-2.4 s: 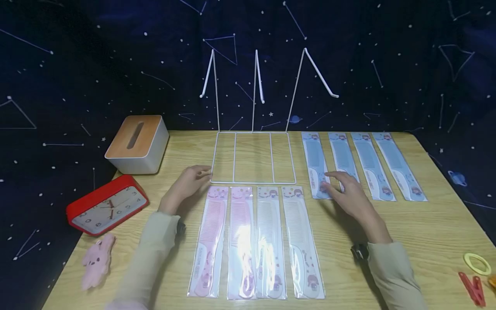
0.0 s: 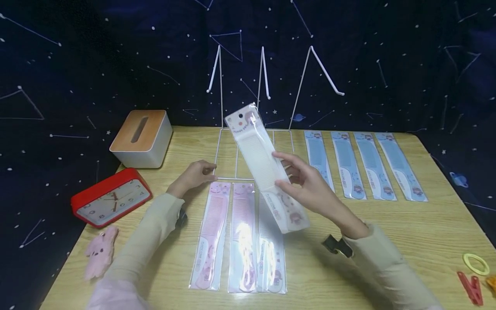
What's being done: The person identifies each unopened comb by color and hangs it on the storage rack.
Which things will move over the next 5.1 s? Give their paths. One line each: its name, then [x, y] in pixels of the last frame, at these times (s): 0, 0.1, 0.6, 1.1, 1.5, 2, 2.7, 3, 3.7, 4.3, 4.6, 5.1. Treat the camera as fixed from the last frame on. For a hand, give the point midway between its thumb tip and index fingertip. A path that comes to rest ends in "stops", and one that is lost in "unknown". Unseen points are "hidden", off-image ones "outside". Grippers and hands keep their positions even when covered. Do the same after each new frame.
packaged white comb: [266, 168] [257, 156] [238, 142] [228, 114] [224, 108] [219, 100] stops
packaged white comb: [271, 236] [271, 236] [271, 236] [271, 236] [271, 236] [271, 236] [271, 236] [272, 236] [286, 234] [275, 186] [253, 157] [240, 144]
right hand: [280, 168] [271, 159] [249, 140] [239, 119] [238, 120] [252, 145] [271, 212] [269, 223] [283, 223] [277, 184] [260, 160] [244, 144]

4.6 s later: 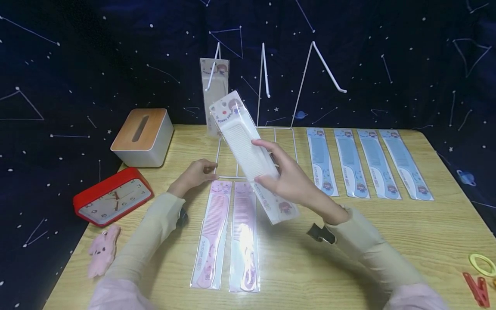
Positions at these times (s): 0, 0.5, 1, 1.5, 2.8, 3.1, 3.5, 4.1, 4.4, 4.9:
packaged white comb: [253, 157] [240, 144] [228, 124] [220, 112] [218, 109] stops
packaged pink comb: [244, 234] [244, 234] [244, 234] [244, 234] [244, 234] [244, 234] [247, 234] [269, 230] [274, 227] [275, 180]
right hand: [260, 160] [244, 143] [236, 129] [231, 125] [253, 193] [249, 213] [246, 222] [270, 221] [272, 217] [281, 181]

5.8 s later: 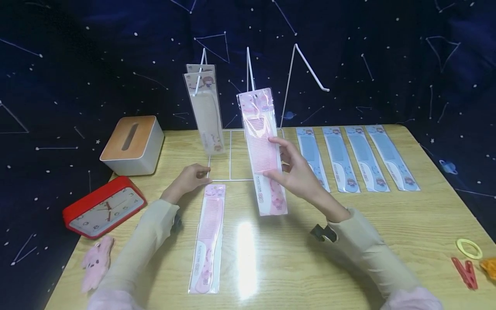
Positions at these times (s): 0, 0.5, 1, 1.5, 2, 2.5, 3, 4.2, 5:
packaged pink comb: [263, 152] [252, 128] [248, 116] stops
packaged pink comb: [209, 237] [209, 237] [209, 237] [209, 237] [209, 237] [209, 237] [227, 239] [262, 227] [262, 155]
right hand: [272, 156] [261, 134] [259, 127] [262, 134] [248, 173] [216, 218] [225, 226] [258, 215] [272, 155]

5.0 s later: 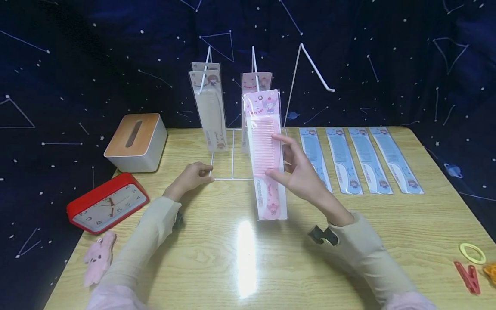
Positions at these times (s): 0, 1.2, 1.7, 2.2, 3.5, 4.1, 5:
packaged pink comb: [266, 155] [254, 117] stops
packaged blue comb: [395, 159] [395, 159] [395, 159] [395, 159] [394, 160] [398, 160] [365, 147]
right hand: [275, 155] [269, 133] [293, 144] [344, 149] [402, 167] [406, 164] [374, 169]

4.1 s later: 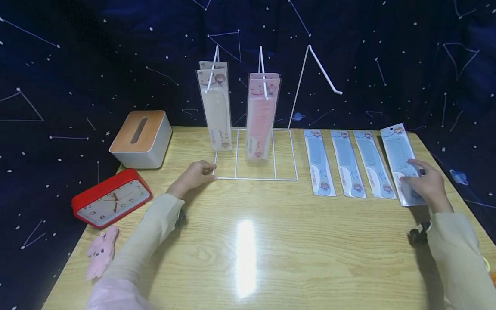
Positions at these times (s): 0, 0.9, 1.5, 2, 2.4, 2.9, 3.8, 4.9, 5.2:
packaged blue comb: [404, 164] [372, 151] [343, 148] [319, 120] [315, 108] [308, 104] stops
right hand: [411, 169] [380, 172] [354, 166] [327, 137] [321, 129] [323, 132] [375, 159] [380, 174] [384, 173]

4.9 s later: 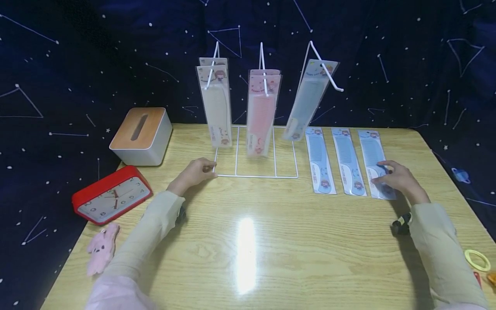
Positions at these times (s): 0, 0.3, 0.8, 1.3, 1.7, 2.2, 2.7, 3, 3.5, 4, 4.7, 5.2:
packaged blue comb: [376, 164] [379, 164] [381, 158] [374, 144] [367, 141] [343, 148] [323, 125] [318, 114] [312, 108] stops
right hand: [381, 172] [385, 172] [388, 166] [381, 160] [370, 167] [350, 170] [326, 146] [321, 135] [320, 134] [343, 142] [350, 161] [351, 165]

